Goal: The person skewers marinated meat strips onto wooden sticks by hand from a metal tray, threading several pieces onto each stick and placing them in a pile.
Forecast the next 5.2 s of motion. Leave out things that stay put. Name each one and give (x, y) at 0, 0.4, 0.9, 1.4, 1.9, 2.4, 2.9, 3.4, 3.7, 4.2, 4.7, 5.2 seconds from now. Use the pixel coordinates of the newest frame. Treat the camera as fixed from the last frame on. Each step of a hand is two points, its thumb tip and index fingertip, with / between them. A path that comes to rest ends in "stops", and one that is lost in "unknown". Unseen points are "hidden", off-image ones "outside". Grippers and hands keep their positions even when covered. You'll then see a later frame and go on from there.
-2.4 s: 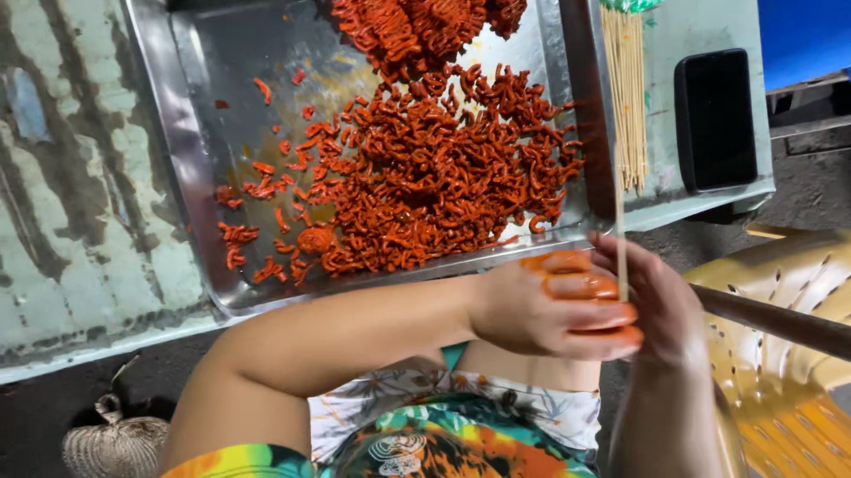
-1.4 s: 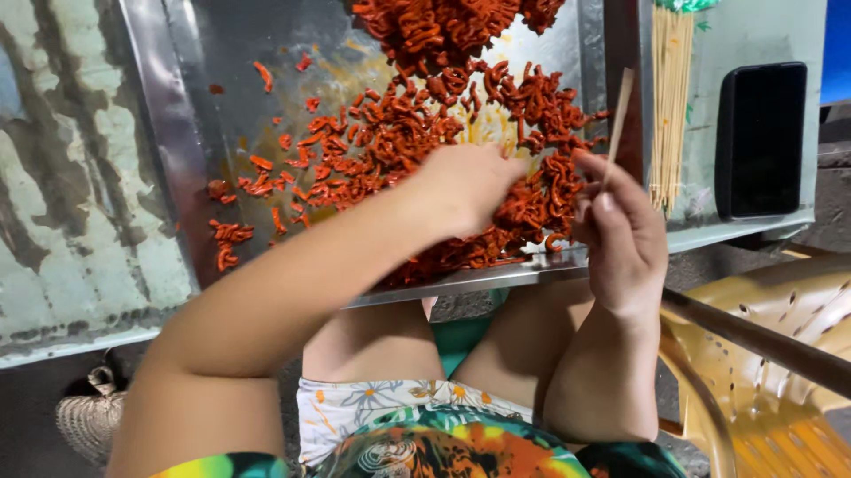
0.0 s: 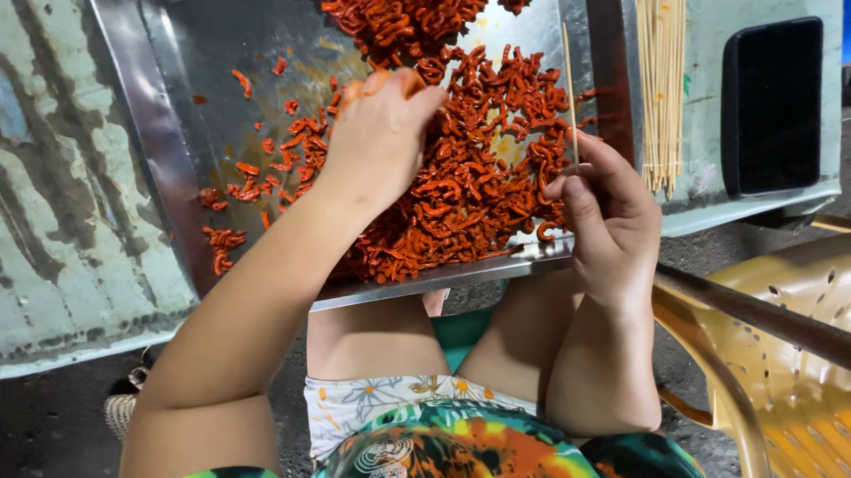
wooden skewer: (572, 100) (553, 116) (468, 147) (460, 154) (464, 156) (463, 155) (458, 155) (487, 136) (491, 134) (518, 115) (549, 101) (503, 124)
red marinated meat strip: hidden (434, 95) (411, 107) (407, 113) (416, 122) (426, 126) (479, 165) (507, 144) (512, 143) (537, 132) (564, 116) (520, 133)
left hand: (412, 125)/(437, 100) (434, 100)/(437, 86) (394, 96)/(399, 84) (395, 123)/(388, 89) (389, 119)/(395, 99) (406, 132)/(409, 114) (463, 163)/(467, 146) (452, 187)/(450, 169) (435, 206)/(441, 190) (488, 165)/(480, 121) (440, 136)/(478, 110) (382, 177)/(386, 158)
right hand: (570, 183)/(580, 135) (569, 189)/(569, 152) (536, 202)/(520, 168) (538, 211)/(511, 175) (535, 210)/(512, 174) (534, 207)/(513, 174) (522, 207)/(505, 174) (542, 192)/(532, 160) (546, 189)/(537, 159) (571, 183)/(564, 146) (585, 171)/(583, 141) (554, 189)/(547, 152)

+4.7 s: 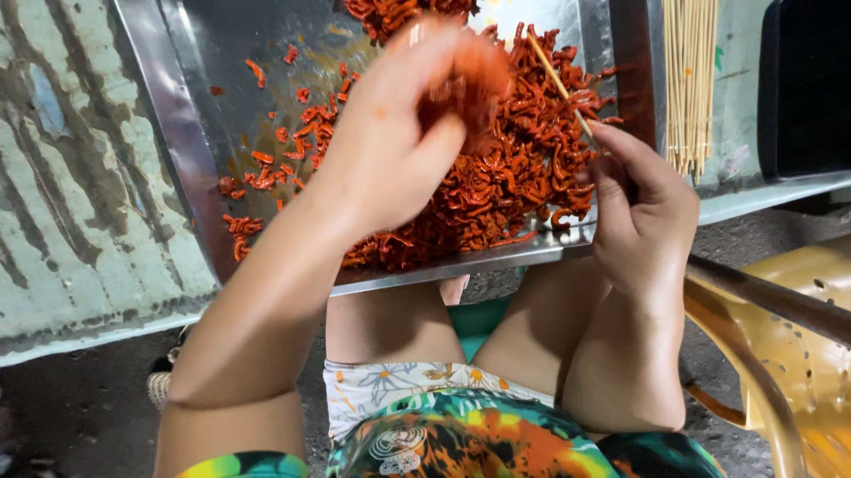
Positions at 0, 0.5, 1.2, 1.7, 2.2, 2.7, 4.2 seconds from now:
wooden skewer: (561, 88) (512, 114) (494, 121) (452, 161) (453, 162) (450, 159) (463, 138)
red marinated meat strip: (577, 104) (529, 123) (517, 131) (475, 163) (475, 163) (478, 164) (498, 159)
red marinated meat strip: hidden hidden hidden (403, 133) (408, 129) (459, 160) (488, 151)
left hand: (441, 130)/(478, 102) (388, 171)/(392, 152) (422, 188)/(416, 174) (406, 152)/(395, 126) (403, 154)/(390, 132) (438, 187)/(445, 155) (379, 213)/(373, 208)
right hand: (599, 163)/(598, 130) (566, 182)/(558, 143) (549, 185)/(541, 152) (515, 204)/(502, 177) (514, 204)/(500, 178) (515, 205)/(502, 178) (517, 184)/(512, 165)

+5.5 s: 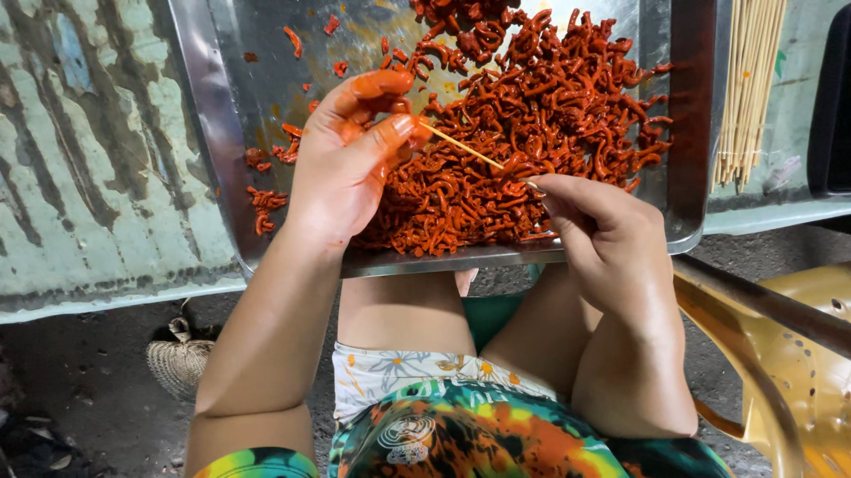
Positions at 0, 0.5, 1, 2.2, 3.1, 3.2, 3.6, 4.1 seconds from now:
wooden skewer: (479, 155) (480, 154) (486, 150) (487, 146) (483, 140) (490, 134) (521, 120) (548, 111)
red marinated meat strip: (523, 174) (524, 174) (527, 171) (525, 167) (547, 155) (549, 153) (559, 148) (582, 142)
red marinated meat strip: (512, 166) (513, 166) (518, 163) (517, 162) (539, 148) (541, 147) (551, 141) (576, 135)
red marinated meat strip: (410, 119) (418, 113) (427, 111) (478, 140) (507, 155) (519, 152) (543, 137) (569, 129)
left hand: (400, 123)/(396, 87) (404, 123)/(397, 92) (397, 116)/(401, 100) (468, 148)/(478, 134) (518, 169)/(510, 125) (513, 179)/(507, 122) (473, 209)/(488, 154) (432, 102)/(431, 69)
right hand: (559, 212)/(547, 180) (561, 214)/(548, 180) (561, 208)/(549, 178) (556, 201)/(551, 175) (550, 190)/(549, 171) (554, 187)/(553, 168) (575, 177)/(576, 160) (601, 175)/(601, 158)

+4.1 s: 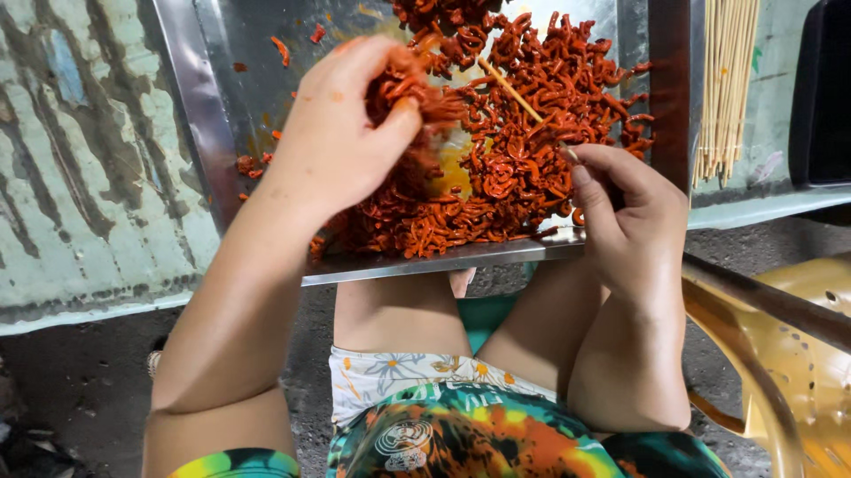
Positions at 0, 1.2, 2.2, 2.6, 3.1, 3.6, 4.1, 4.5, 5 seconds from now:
wooden skewer: (527, 108) (536, 99) (482, 125) (483, 136) (508, 116) (521, 104) (520, 108) (499, 124) (486, 134)
red marinated meat strip: (561, 137) (566, 132) (523, 151) (523, 159) (547, 147) (559, 138) (557, 139) (539, 152) (527, 159)
red marinated meat strip: (555, 130) (561, 125) (516, 144) (517, 153) (540, 141) (552, 133) (550, 134) (532, 147) (520, 154)
red marinated meat strip: (548, 125) (554, 119) (509, 140) (509, 151) (532, 135) (544, 128) (544, 128) (524, 141) (512, 150)
red marinated meat strip: hidden hidden hidden hidden hidden (433, 61) (434, 67) (416, 86) (411, 98)
left hand: (409, 100)/(407, 69) (449, 131)/(447, 117) (395, 130)/(394, 101) (382, 119)/(387, 103) (392, 124)/(393, 116) (427, 67)/(421, 53) (423, 75)/(416, 61) (398, 89)/(402, 72) (378, 100)/(382, 80)
right hand: (580, 169)/(580, 153) (580, 165)/(578, 146) (555, 191)/(542, 158) (549, 186)/(543, 164) (567, 175)/(565, 153) (576, 168)/(577, 147) (576, 170)/(576, 147) (562, 179)/(559, 157) (553, 186)/(546, 164)

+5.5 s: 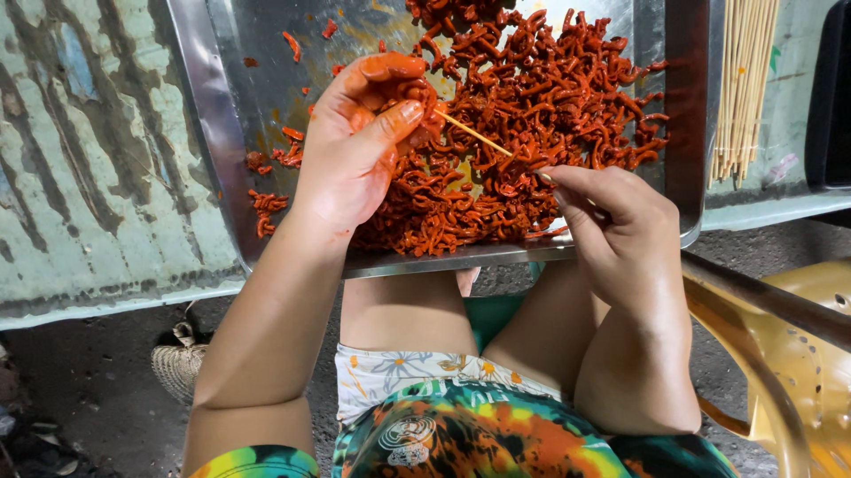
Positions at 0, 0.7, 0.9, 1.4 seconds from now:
red marinated meat strip: (424, 104) (436, 107) (443, 109) (445, 112)
left hand: (410, 108)/(408, 66) (412, 105)/(408, 86) (417, 108)/(419, 93) (425, 127)/(416, 102)

